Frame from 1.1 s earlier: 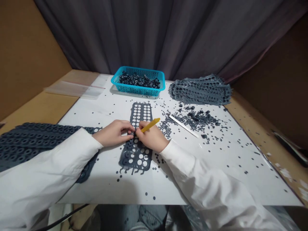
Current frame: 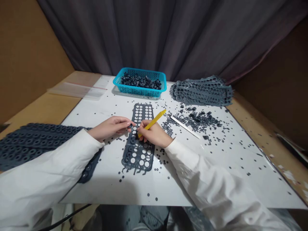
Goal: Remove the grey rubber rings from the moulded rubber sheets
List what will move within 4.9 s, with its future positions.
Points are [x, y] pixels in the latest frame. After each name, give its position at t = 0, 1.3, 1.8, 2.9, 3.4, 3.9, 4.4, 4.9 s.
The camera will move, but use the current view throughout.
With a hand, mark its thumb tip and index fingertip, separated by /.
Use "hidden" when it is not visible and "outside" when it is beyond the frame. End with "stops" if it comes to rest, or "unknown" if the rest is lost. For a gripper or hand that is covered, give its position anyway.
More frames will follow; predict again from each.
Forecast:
yellow craft knife: [153, 122] [152, 126] [152, 127] [150, 128] [149, 130] stops
left hand: [133, 123]/[135, 126] [134, 143]/[134, 141] [133, 142]/[133, 144] [130, 140]/[135, 141] [131, 146]/[135, 141] [133, 145]/[132, 148] [133, 137]/[131, 139] [133, 134]/[132, 136]
right hand: [138, 129]/[141, 131] [139, 134]/[141, 136] [139, 133]/[142, 136] [137, 137]/[141, 139] [139, 138]/[142, 140] stops

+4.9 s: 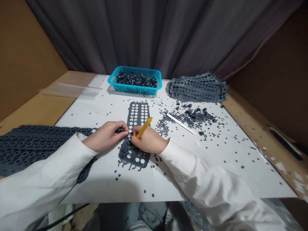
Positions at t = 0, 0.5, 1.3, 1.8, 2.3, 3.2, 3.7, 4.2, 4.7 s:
yellow craft knife: [144, 128] [144, 129] [145, 128] [142, 130] [142, 134] [145, 136] [146, 133] [157, 131] [155, 154]
handful of grey rubber rings: [120, 130] [117, 123] [118, 134] hidden hidden [116, 135] [119, 135] [123, 136] [131, 139]
left hand: [128, 133]/[127, 134] [128, 125]/[127, 127] [125, 131]/[129, 128] [123, 139]/[124, 147] [127, 151]/[127, 151] [127, 137]/[125, 140] [129, 133]/[130, 136] [128, 130]/[126, 139] [133, 134]/[132, 144]
right hand: [134, 137]/[137, 139] [135, 137]/[137, 139] [134, 137]/[136, 139] [132, 140]/[134, 142] [132, 143]/[134, 145] [133, 143]/[136, 146] [134, 142]/[136, 146] [133, 134]/[133, 133] [136, 136]/[136, 137]

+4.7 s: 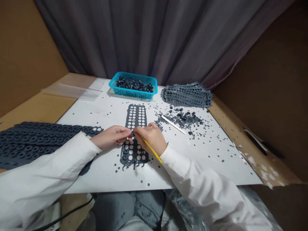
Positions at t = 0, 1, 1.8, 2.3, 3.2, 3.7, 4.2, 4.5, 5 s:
yellow craft knife: [151, 148] [169, 128] [149, 147] [150, 145] [153, 145] [156, 145] [153, 150] [170, 136] [195, 118]
handful of grey rubber rings: [131, 135] hidden hidden hidden [126, 136] [124, 136] [127, 137] hidden hidden
left hand: [133, 130]/[131, 139] [122, 152]/[128, 150] [124, 152]/[128, 152] [127, 147]/[127, 151] [128, 136]/[127, 136] [129, 130]/[125, 139] [131, 133]/[128, 142] [130, 135]/[128, 142] [122, 158]/[128, 156]
right hand: [135, 132]/[135, 134] [149, 129]/[155, 131] [132, 149]/[138, 152] [133, 149]/[139, 151] [132, 147]/[140, 151] [135, 140]/[140, 137] [133, 144]/[133, 140] [147, 128]/[147, 128] [171, 119]/[174, 121]

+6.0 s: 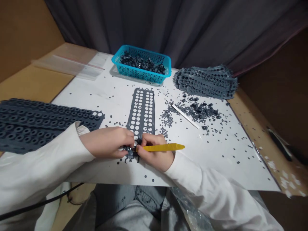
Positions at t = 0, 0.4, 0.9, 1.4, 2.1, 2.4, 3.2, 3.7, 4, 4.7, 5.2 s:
yellow craft knife: [161, 148] [162, 146] [163, 147] [179, 147] [218, 140] [232, 106] [245, 107] [191, 109] [176, 93] [265, 75] [199, 97]
grey perforated rubber sheet: [141, 122] [141, 121] [141, 122] [142, 125] [142, 125] [142, 125] [142, 125] [140, 122] [142, 127] [205, 80] [208, 81]
grey rubber sheet full of rings: [47, 116] [47, 116] [47, 116] [47, 116] [47, 116] [47, 116] [47, 116] [47, 116] [47, 116] [22, 121] outside
handful of grey rubber rings: hidden hidden [118, 118] [129, 118] hidden hidden hidden hidden hidden hidden hidden
left hand: [126, 150]/[129, 152] [129, 145]/[129, 149] [131, 124]/[130, 123] [133, 113]/[133, 120] [160, 112]/[151, 126] [156, 61]/[156, 69] [148, 48]/[148, 41] [136, 101]/[132, 102] [153, 97]/[152, 100] [118, 101]/[120, 90] [91, 113]/[88, 114]
right hand: [139, 147]/[147, 152] [139, 147]/[147, 151] [139, 147]/[146, 151] [143, 136]/[147, 136] [164, 123]/[160, 118] [203, 101]/[200, 103] [251, 94]/[222, 100] [176, 104]/[175, 105] [158, 102]/[162, 91] [238, 80]/[259, 76] [180, 101]/[184, 102]

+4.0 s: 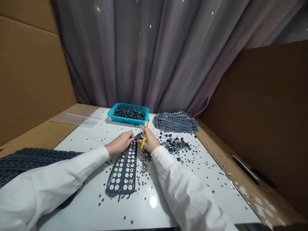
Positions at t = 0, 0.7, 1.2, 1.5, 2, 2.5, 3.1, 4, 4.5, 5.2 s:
yellow craft knife: [145, 135] [201, 119] [153, 138] [120, 158] [136, 152] [152, 160] [145, 148] stops
grey perforated rubber sheet: [126, 164] [174, 122] stops
grey rubber sheet full of rings: [31, 162] [32, 164] [33, 165] [77, 138] [123, 138] [126, 152] [125, 153] [124, 147] [124, 148] [123, 143]
left hand: [133, 138]/[133, 140] [108, 143]/[110, 135] [85, 154]/[82, 156] [89, 129]/[88, 126] [114, 108]/[120, 108] [123, 135]/[125, 129] [134, 178]/[135, 177] [129, 156]/[126, 172] [129, 157]/[129, 166] [123, 145]/[123, 152]
right hand: [138, 141]/[140, 133] [191, 122]/[200, 119] [148, 140]/[151, 140] [113, 165]/[123, 156] [122, 152]/[136, 146] [147, 154]/[145, 152] [142, 161]/[142, 162] [129, 160]/[131, 156] [126, 165]/[132, 168] [139, 148]/[138, 154]

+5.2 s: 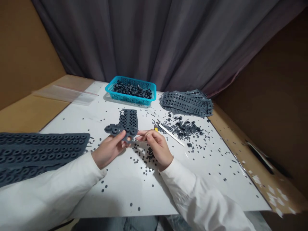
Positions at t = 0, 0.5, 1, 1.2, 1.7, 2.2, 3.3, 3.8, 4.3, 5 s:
grey rubber sheet full of rings: [126, 125] [128, 131] [127, 127] [123, 126] [125, 131] [126, 130] [119, 131] [120, 134] [124, 134] [118, 127]
handful of grey rubber rings: hidden hidden hidden hidden [145, 138] hidden [146, 136] [152, 141] hidden hidden
left hand: [127, 130]/[127, 138] [132, 147]/[136, 147] [128, 129]/[125, 139] [121, 124]/[113, 138] [127, 139]/[130, 146] [131, 141]/[131, 144] [122, 136]/[123, 143] [126, 141]/[128, 145] [129, 147]/[130, 143] [122, 127]/[118, 136]
right hand: [148, 134]/[145, 141] [132, 152]/[140, 153] [137, 136]/[140, 145] [146, 127]/[147, 137] [145, 134]/[144, 135] [129, 148]/[135, 153] [147, 127]/[144, 133] [148, 137]/[146, 137] [130, 151]/[138, 155] [142, 129]/[144, 138]

